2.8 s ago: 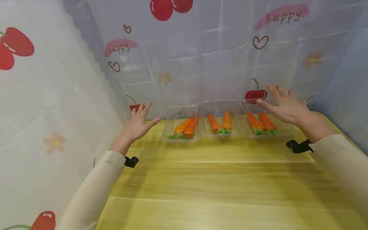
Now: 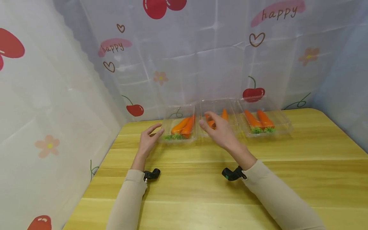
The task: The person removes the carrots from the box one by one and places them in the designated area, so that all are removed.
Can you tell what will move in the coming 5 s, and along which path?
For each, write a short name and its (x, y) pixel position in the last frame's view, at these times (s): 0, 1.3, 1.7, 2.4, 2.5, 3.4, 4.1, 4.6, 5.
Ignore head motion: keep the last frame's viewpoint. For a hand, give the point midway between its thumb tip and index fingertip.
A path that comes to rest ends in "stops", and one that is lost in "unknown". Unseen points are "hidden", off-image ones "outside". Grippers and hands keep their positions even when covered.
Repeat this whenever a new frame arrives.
clear plastic clamshell box: (179, 126) (176, 128) (173, 130) (171, 134) (171, 135) (170, 138) (170, 141) (169, 144) (169, 150)
dark orange toy carrot: (188, 128) (184, 129) (181, 130) (178, 132) (177, 132) (175, 135) (175, 138) (172, 141) (171, 147)
light orange toy carrot: (179, 127) (175, 130) (172, 132) (169, 136) (169, 136) (167, 140) (169, 144) (168, 149) (168, 155)
left hand: (164, 127) (163, 133) (164, 137) (166, 141) (167, 141) (156, 139) (144, 140) (144, 148) (141, 157)
right hand: (203, 118) (193, 141) (191, 147) (177, 153) (176, 153) (180, 156) (188, 156) (192, 157) (197, 159)

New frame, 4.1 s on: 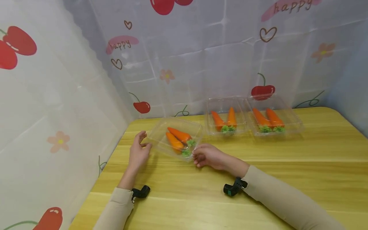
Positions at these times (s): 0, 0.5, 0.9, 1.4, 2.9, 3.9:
clear plastic clamshell box: (176, 139) (175, 141) (175, 148) (174, 149) stops
dark orange toy carrot: (181, 135) (178, 139) (177, 145) (176, 146) (175, 149) (175, 149)
light orange toy carrot: (175, 142) (173, 147) (173, 153) (173, 155) (172, 159) (172, 159)
left hand: (150, 138) (150, 145) (148, 154) (146, 159) stops
right hand: (194, 154) (198, 156) (203, 158) (205, 156) (201, 167) (200, 165)

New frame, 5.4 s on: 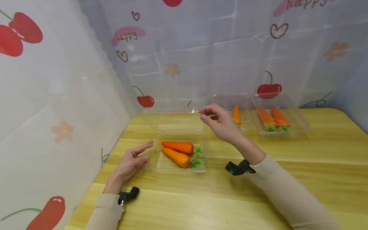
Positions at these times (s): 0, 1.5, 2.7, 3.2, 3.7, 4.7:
right hand: (201, 115) (198, 113) (178, 137) (178, 146) stops

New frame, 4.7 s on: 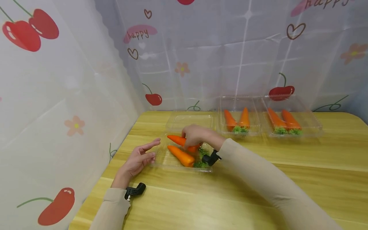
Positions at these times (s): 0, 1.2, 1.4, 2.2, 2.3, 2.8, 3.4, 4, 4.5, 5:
dark orange toy carrot: (185, 142) (197, 128) (201, 127) (224, 127) (226, 126) (248, 126) (275, 125) (303, 121) (326, 119) (332, 124)
right hand: (186, 145) (197, 127) (201, 126) (224, 125) (228, 125) (248, 124) (277, 123) (303, 120) (328, 115) (338, 121)

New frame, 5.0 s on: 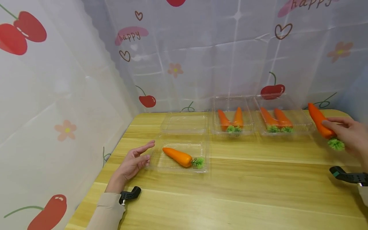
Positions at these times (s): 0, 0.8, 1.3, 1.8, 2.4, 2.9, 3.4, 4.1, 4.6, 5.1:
dark orange toy carrot: (321, 121) (314, 130) (314, 131) (317, 132) stops
right hand: (326, 118) (323, 128) (324, 129) (328, 126) (324, 118) (308, 109) (285, 107) (253, 118) (230, 129) (214, 136)

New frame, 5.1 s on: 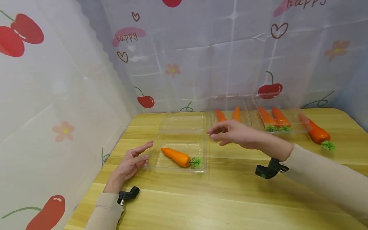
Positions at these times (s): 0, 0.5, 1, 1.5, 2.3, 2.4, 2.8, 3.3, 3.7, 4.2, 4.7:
light orange toy carrot: (177, 157) (177, 157) (177, 157) (177, 157) (177, 157) (176, 156) (177, 156) (176, 153) (177, 147) (181, 145) (188, 146)
right hand: (211, 136) (194, 138) (181, 138) (174, 140) (169, 149) (170, 151) (173, 154) (173, 151) (174, 146) (179, 144) (186, 145)

